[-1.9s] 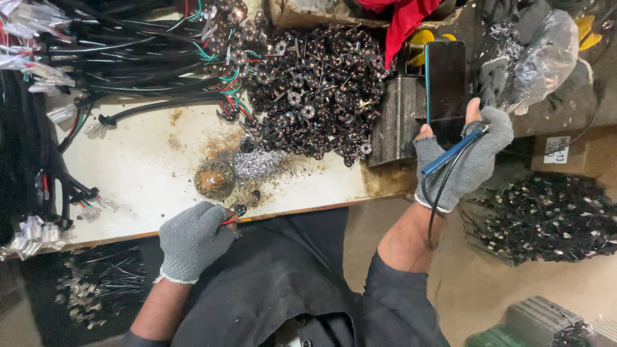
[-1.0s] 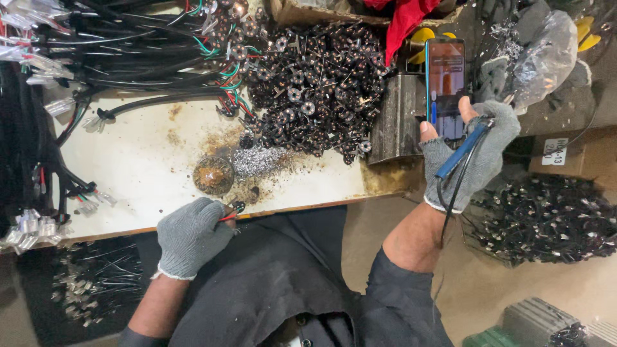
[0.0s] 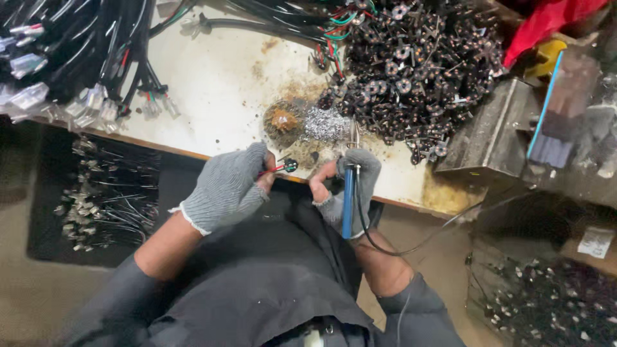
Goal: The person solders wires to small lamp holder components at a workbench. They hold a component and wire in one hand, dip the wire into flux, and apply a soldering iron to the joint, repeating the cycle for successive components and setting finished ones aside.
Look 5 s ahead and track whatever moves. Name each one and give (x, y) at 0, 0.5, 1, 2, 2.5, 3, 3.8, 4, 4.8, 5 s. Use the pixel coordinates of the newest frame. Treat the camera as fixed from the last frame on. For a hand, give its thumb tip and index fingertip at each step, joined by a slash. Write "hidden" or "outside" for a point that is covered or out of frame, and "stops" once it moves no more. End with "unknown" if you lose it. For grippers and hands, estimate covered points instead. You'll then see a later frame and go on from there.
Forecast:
blue-handled soldering iron: (349, 181) (335, 210) (333, 216) (362, 159) (356, 151) (349, 155) (340, 177) (317, 171) stops
black cable with lamp holder attached: (281, 168) (292, 191) (284, 196) (242, 93) (243, 81) (243, 85) (291, 167) (289, 163) (287, 145) (287, 145)
left hand: (272, 179)/(268, 165) (284, 202)/(277, 198) (276, 214)/(277, 206) (256, 111)/(243, 109) (258, 100)/(245, 100) (255, 107)/(246, 102) (285, 192)/(278, 180) (276, 189)/(270, 174) (283, 154)/(278, 146) (283, 155)/(277, 150)
right hand: (310, 185)/(346, 158) (293, 203)/(317, 195) (292, 209)/(311, 209) (326, 146)/(366, 143) (320, 142)/(356, 138) (315, 145)/(349, 140) (296, 167)/(306, 154) (291, 166)/(293, 158) (291, 161)/(303, 149) (289, 160)/(301, 148)

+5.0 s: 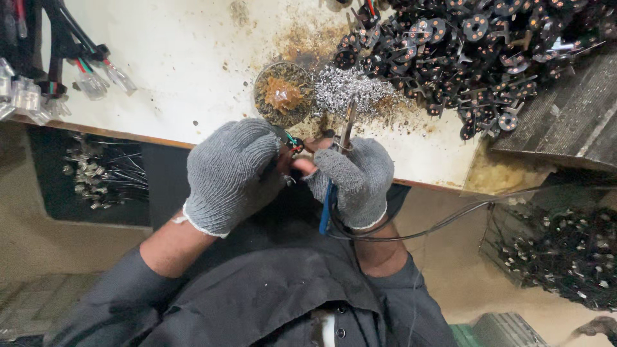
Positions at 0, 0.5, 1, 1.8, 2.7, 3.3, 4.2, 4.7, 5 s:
blue-handled soldering iron: (336, 173) (340, 203) (339, 200) (342, 200) (343, 197) (342, 199) (404, 96) (389, 86) (373, 65)
left hand: (286, 158)/(277, 154) (285, 155)/(276, 151) (286, 148)/(280, 145) (288, 155)/(279, 143) (288, 146)/(282, 141) (288, 149)/(280, 144) (289, 146)/(275, 152) (287, 141)/(274, 149) (289, 145)/(279, 147)
right hand: (295, 161)/(310, 148) (317, 197)/(326, 178) (317, 192)/(320, 178) (320, 196)/(322, 180) (324, 191)/(323, 173) (322, 196)/(324, 178) (365, 59)/(402, 44) (336, 70)/(383, 37) (328, 46)/outside

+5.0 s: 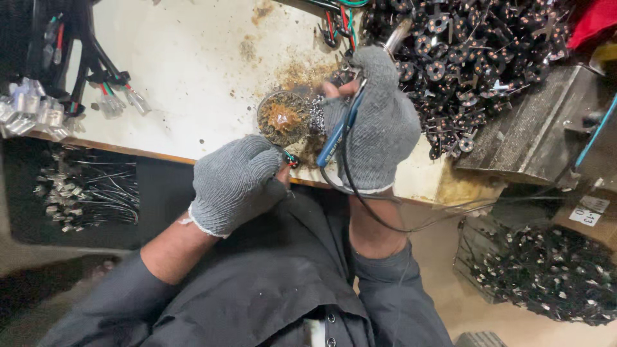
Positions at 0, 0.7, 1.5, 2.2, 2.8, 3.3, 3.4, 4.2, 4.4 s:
blue-handled soldering iron: (357, 101) (384, 115) (361, 183) (368, 193) (345, 196) (383, 183) (387, 185) (369, 192) (368, 190)
black cable with lamp holder attached: (288, 158) (288, 157) (290, 157) (292, 161) (278, 167) hidden hidden hidden hidden
round black lamp holder component: hidden hidden (314, 170) (325, 170) (309, 166) (328, 165) hidden hidden hidden
left hand: (287, 164)/(279, 166) (286, 164)/(276, 165) (288, 163)/(279, 165) (289, 169)/(281, 167) (257, 192)/(254, 171) (320, 65)/(295, 19) (382, 131)/(393, 76) (291, 194)/(292, 181) (295, 193)/(290, 183)
right hand: (321, 85)/(360, 55) (350, 98)/(389, 79) (321, 173)/(345, 165) (326, 177)/(365, 175) (310, 175)/(334, 181) (338, 170)/(387, 161) (341, 173)/(389, 164) (319, 184)/(339, 175) (323, 178)/(328, 176)

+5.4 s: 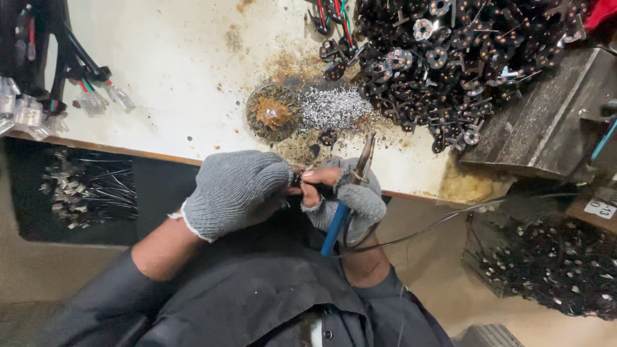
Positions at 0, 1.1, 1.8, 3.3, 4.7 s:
blue-handled soldering iron: (347, 200) (355, 183) (342, 171) (342, 210) (355, 201)
black cable with red and green wires: hidden hidden hidden (300, 206) (284, 191)
round black lamp holder component: (297, 178) hidden (295, 160) stops
left hand: (293, 196)/(280, 183) (287, 192)/(282, 179) (294, 194)/(277, 184) (244, 249)/(251, 213) (284, 200)/(274, 192)
right hand: (303, 179)/(312, 175) (325, 168)/(347, 157) (303, 161)/(318, 151) (292, 203)/(297, 200) (309, 210)/(344, 187)

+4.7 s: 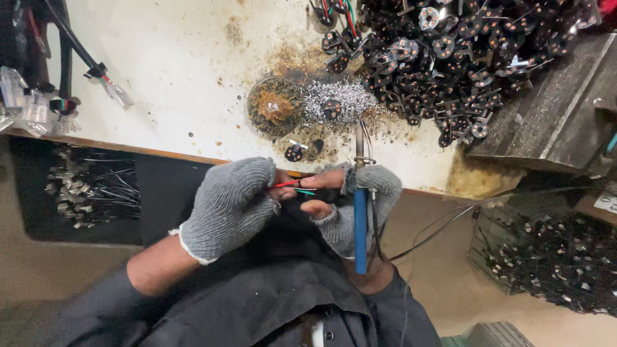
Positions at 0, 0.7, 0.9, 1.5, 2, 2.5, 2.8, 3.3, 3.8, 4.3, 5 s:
blue-handled soldering iron: (361, 196) (368, 182) (350, 168) (335, 171) (329, 176) (344, 195) (339, 202) (334, 212) (324, 210) (327, 211) (357, 192)
black cable with red and green wires: (287, 186) (232, 158) (223, 102) (226, 99) (218, 111) (272, 170) (275, 167) (278, 166) (278, 163) (280, 165) (291, 155)
left hand: (288, 196)/(277, 187) (243, 147)/(231, 155) (234, 107)/(220, 111) (243, 106)/(226, 104) (239, 113)/(222, 115) (269, 181)/(269, 164) (273, 181)/(271, 163) (276, 181)/(269, 159) (278, 173)/(270, 155) (275, 176)/(270, 159) (290, 165)/(280, 156)
right hand: (313, 205)/(349, 181) (319, 166)/(349, 157) (308, 150)/(328, 149) (290, 160)/(308, 150) (289, 163)/(303, 155) (315, 217)/(321, 178) (314, 212)/(323, 175) (312, 199)/(314, 183) (309, 201)/(310, 187) (310, 203)/(310, 191) (336, 187)/(343, 174)

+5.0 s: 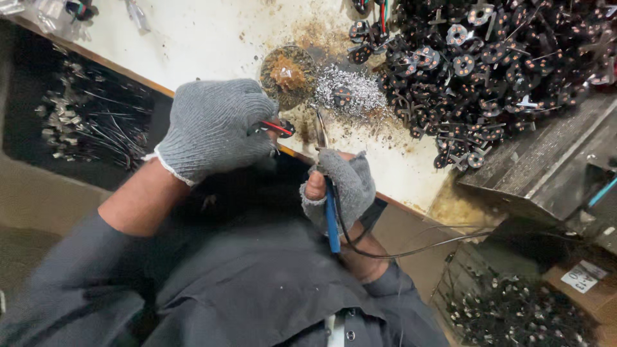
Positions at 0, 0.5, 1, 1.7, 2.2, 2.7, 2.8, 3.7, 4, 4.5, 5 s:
blue-handled soldering iron: (329, 181) (311, 184) (302, 190) (298, 188) (301, 189) (301, 185) (313, 180) (330, 167) (335, 169) (337, 172) (354, 194)
black cable with red and green wires: (275, 126) (262, 128) (259, 125) (262, 127) (263, 127) (262, 127) (264, 127) (267, 144) (277, 147) (271, 151) (233, 126)
round black lamp holder component: (285, 128) (275, 127) (271, 120) (272, 118) (272, 119) (272, 118) (271, 119) (282, 127) (292, 126) (289, 114) (240, 72)
left hand: (271, 136)/(264, 124) (261, 138)/(255, 122) (256, 136)/(251, 116) (256, 139)/(254, 115) (256, 140)/(254, 115) (255, 142)/(254, 115) (255, 141)/(255, 114) (257, 147)/(257, 137) (269, 150)/(264, 143) (266, 157)/(265, 146) (244, 127)/(223, 127)
right hand: (309, 170)/(320, 160) (295, 172)/(308, 154) (288, 178)/(296, 165) (280, 176)/(287, 165) (284, 176)/(291, 164) (279, 174)/(293, 162) (292, 168)/(310, 157) (273, 162)/(315, 145) (281, 159)/(334, 154) (287, 162)/(330, 154) (297, 169)/(317, 154)

